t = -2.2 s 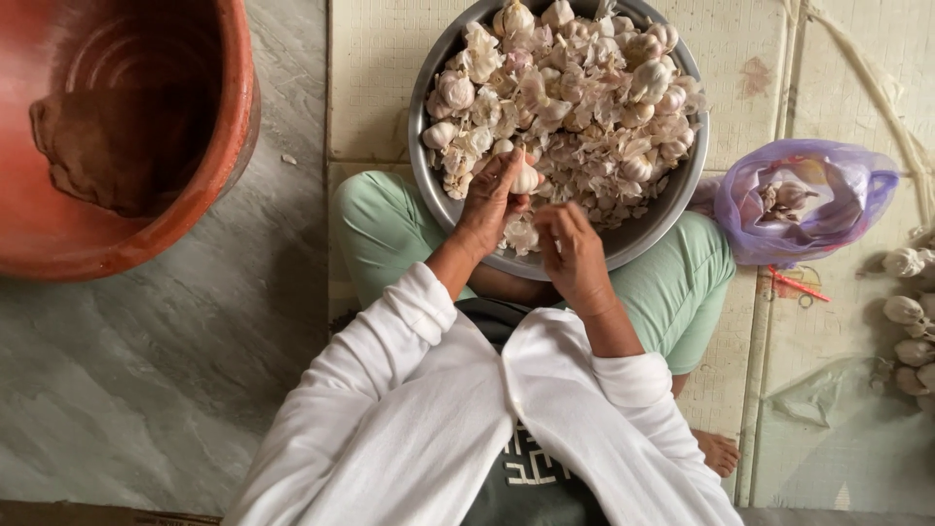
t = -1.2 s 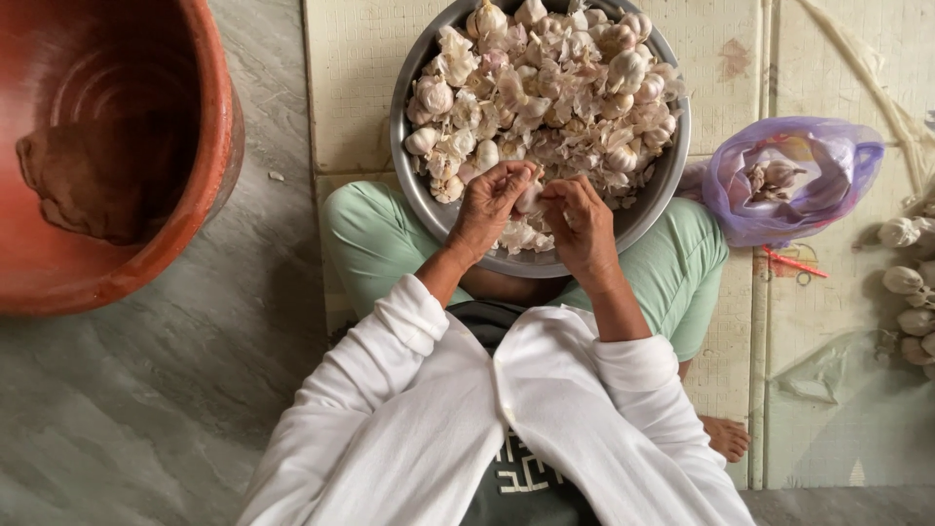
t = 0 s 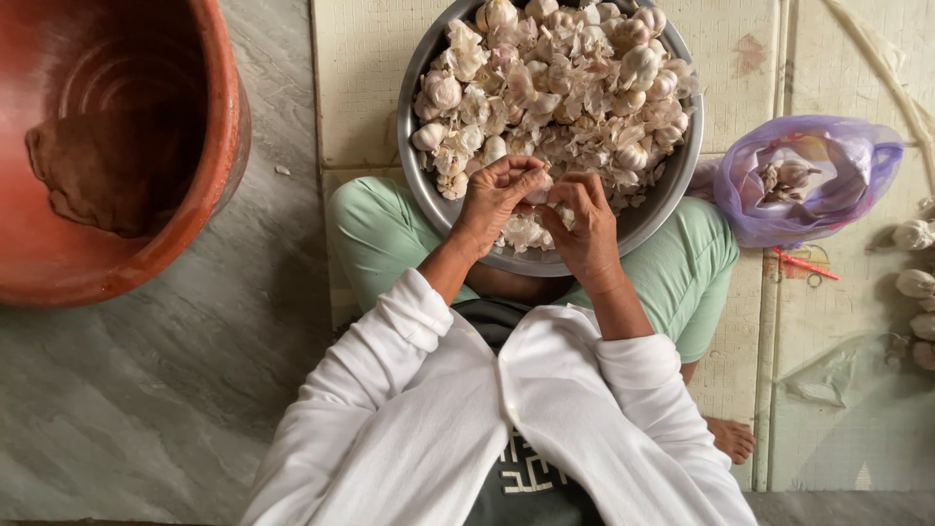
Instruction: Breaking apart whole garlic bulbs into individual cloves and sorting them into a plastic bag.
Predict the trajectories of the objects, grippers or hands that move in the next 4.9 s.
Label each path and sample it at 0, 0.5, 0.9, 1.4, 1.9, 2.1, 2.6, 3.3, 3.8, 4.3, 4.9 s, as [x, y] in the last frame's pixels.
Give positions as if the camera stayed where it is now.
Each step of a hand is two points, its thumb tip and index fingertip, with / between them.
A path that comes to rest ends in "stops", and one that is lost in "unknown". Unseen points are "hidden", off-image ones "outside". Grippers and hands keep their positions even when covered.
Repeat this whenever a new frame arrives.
small whitish garlic bulb: [536, 188] [537, 191] [512, 171] [529, 184] [533, 178] [538, 181] [530, 187] [516, 183] [516, 181] [542, 182] [544, 179]
left hand: [541, 172]/[539, 165] [547, 176]/[541, 171] [503, 145]/[505, 157] [526, 160]/[535, 169] [526, 155]/[526, 171] [535, 157]/[536, 174] [533, 154]/[542, 163] [507, 155]/[522, 161] [493, 149]/[524, 156] [532, 191]/[546, 153] [545, 205]/[543, 153]
right hand: [538, 203]/[549, 193] [550, 195]/[549, 196] [538, 233]/[535, 228] [540, 189]/[546, 173] [530, 207]/[535, 201] [548, 188]/[561, 171] [537, 197]/[538, 195] [525, 198]/[540, 186] [539, 203]/[538, 203] [551, 194]/[559, 168] [553, 196]/[569, 179]

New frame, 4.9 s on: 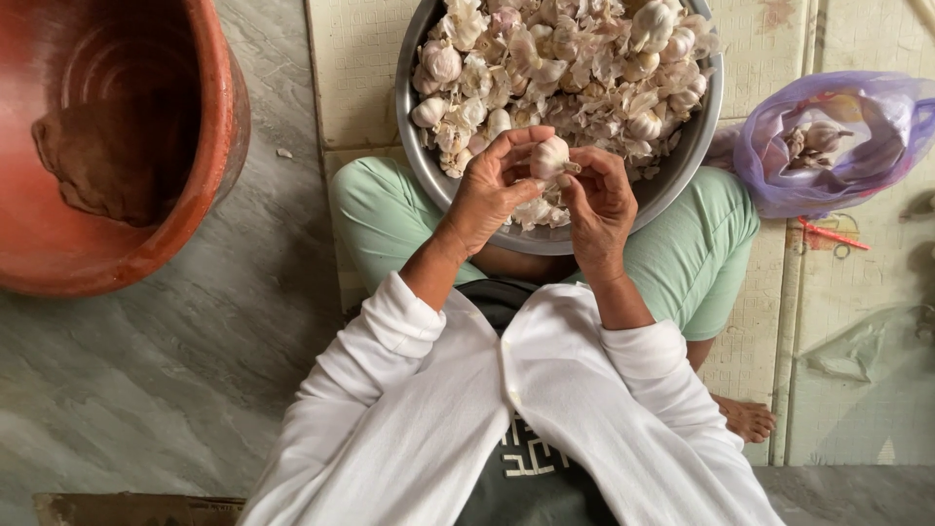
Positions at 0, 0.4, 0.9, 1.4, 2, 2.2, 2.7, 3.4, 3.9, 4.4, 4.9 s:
small whitish garlic bulb: [549, 156] [553, 161] [551, 183] [547, 171] [548, 162] [547, 165] [544, 157] [551, 157] [559, 162] [556, 172] [557, 172]
left hand: [550, 184]/[547, 128] [556, 172]/[554, 138] [540, 165]/[557, 158] [545, 162]/[553, 144] [543, 153]/[551, 132] [541, 156]/[550, 138] [537, 155]/[533, 133] [539, 153]/[538, 138] [565, 172]/[559, 129] [572, 187]/[564, 144] [573, 190]/[565, 144]
right hand: [559, 174]/[576, 155] [564, 174]/[572, 166] [570, 170]/[560, 181] [566, 175]/[580, 164] [554, 177]/[573, 161] [559, 178]/[567, 175] [558, 184]/[562, 186] [581, 181]/[583, 185] [580, 170]/[586, 157] [577, 170]/[583, 173] [581, 167]/[581, 172]

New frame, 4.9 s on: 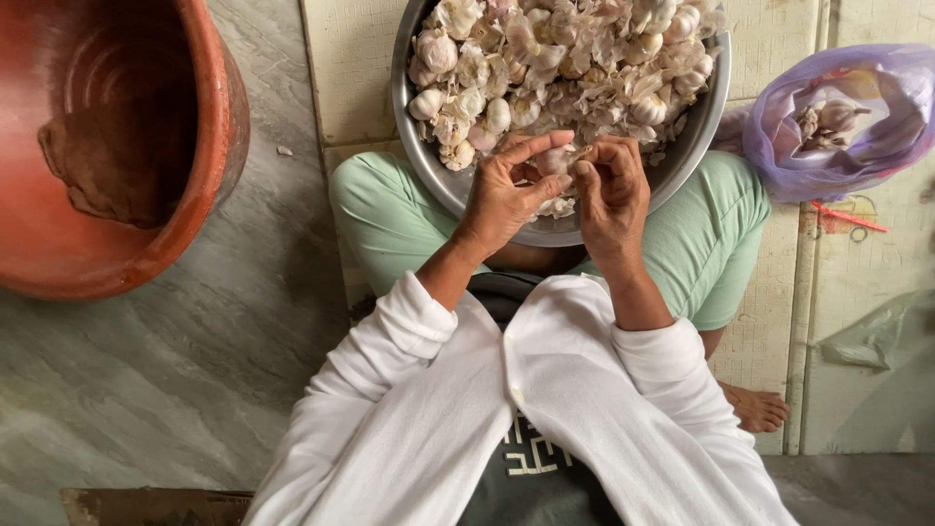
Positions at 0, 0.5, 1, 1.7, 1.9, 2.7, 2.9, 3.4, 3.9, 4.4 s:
small whitish garlic bulb: [555, 161] [561, 157] [559, 159] [563, 162] [572, 160] [575, 163] [568, 166] [554, 174] [552, 152] [556, 149]
left hand: [572, 179]/[563, 131] [566, 172]/[576, 128] [569, 176]/[567, 124] [542, 172]/[560, 136] [537, 177]/[560, 140] [549, 161]/[556, 138] [554, 169]/[558, 148] [538, 168]/[550, 161] [555, 159]/[552, 129] [541, 145]/[533, 146]
right hand: [579, 155]/[579, 160] [582, 157]/[588, 155] [579, 156]/[579, 162] [574, 162]/[576, 128] [590, 158]/[584, 127] [587, 174]/[592, 133] [569, 179]/[576, 142] [542, 190]/[555, 148] [563, 164]/[578, 136] [572, 164]/[583, 157]

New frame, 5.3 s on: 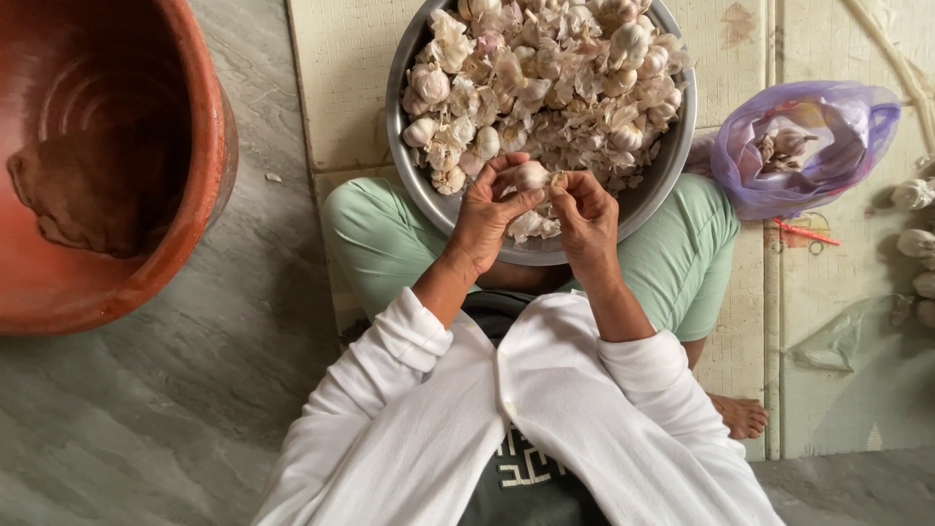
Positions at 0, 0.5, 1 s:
small whitish garlic bulb: [529, 178] [529, 189] [531, 200]
left hand: [545, 191]/[526, 155] [524, 182]/[529, 180] [529, 185]/[534, 192]
right hand: [551, 190]/[552, 197] [561, 188]/[565, 158] [547, 199]/[549, 198]

